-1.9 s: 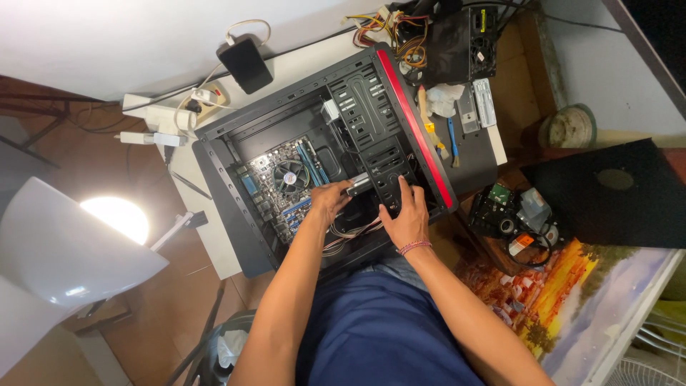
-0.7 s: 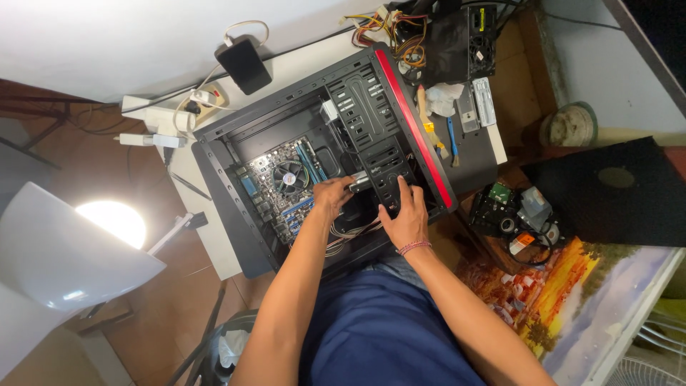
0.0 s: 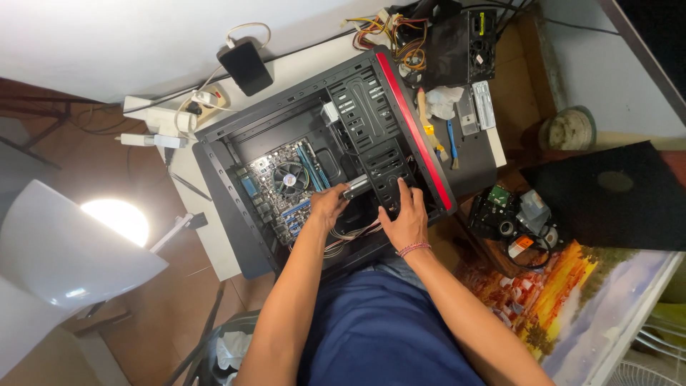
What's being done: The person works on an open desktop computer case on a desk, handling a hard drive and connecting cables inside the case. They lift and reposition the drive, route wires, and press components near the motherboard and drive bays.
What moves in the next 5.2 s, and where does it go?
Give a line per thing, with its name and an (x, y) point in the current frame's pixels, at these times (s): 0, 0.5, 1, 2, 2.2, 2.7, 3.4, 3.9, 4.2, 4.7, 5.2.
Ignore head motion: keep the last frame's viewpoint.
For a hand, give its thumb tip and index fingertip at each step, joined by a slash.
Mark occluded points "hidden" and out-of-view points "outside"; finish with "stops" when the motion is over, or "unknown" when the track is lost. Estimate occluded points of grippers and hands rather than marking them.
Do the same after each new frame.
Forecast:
black and silver hard drive: (360, 186) (357, 193) (353, 205) (342, 203) (339, 207) (341, 206) (346, 203) (348, 202) stops
left hand: (346, 185)/(344, 188) (343, 194)/(343, 197) (331, 208)/(324, 208) (336, 226)/(314, 195) (332, 228)/(321, 201) (323, 232)/(317, 206) (333, 218)/(326, 209) (332, 221)/(322, 211) (334, 216)/(327, 204) (336, 214)/(334, 204) (339, 213)/(335, 205)
right hand: (381, 209)/(401, 178) (354, 198)/(362, 202) (347, 205)/(347, 212) (354, 194)/(342, 212) (349, 187)/(334, 208) (343, 205)/(340, 207) (350, 204)/(347, 202) (347, 204)/(344, 202) (348, 196)/(342, 198) (349, 193)/(345, 197) (353, 192)/(348, 197)

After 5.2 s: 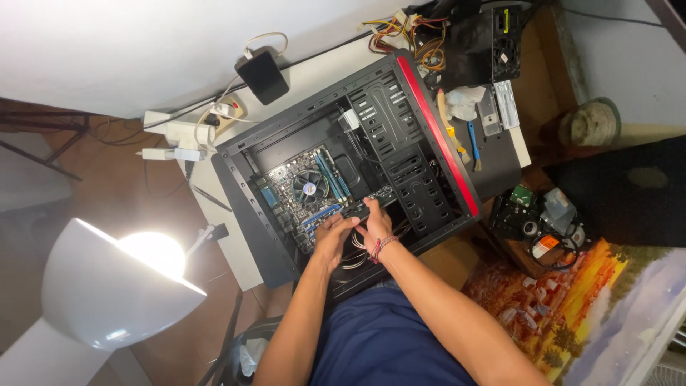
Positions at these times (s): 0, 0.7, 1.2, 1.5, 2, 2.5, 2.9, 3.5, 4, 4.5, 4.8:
right hand: (368, 198)/(363, 203) (368, 197)/(363, 200) (372, 195)/(366, 199) (373, 193)/(366, 198) (375, 193)/(368, 196) (374, 201)/(367, 203) (370, 204)/(363, 204) (377, 202)/(369, 202) (378, 200)/(370, 200) (381, 199)/(371, 199) (384, 198)/(374, 198)

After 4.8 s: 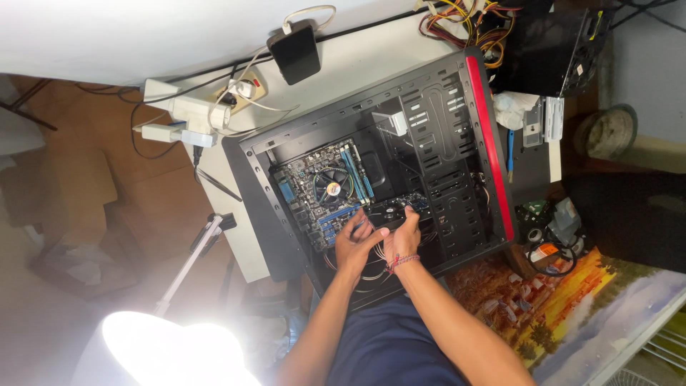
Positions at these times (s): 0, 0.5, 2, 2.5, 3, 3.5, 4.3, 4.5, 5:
left hand: (384, 232)/(362, 210) (380, 235)/(359, 215) (386, 216)/(366, 204) (388, 219)/(369, 207) (373, 233)/(353, 219) (379, 240)/(359, 222) (400, 226)/(381, 210) stops
right hand: (412, 208)/(399, 204) (403, 209)/(394, 204) (408, 194)/(394, 196) (407, 194)/(392, 199) (382, 215)/(385, 208) (386, 220)/(392, 210) (405, 206)/(400, 211) (399, 213)/(399, 213) (401, 217)/(404, 210)

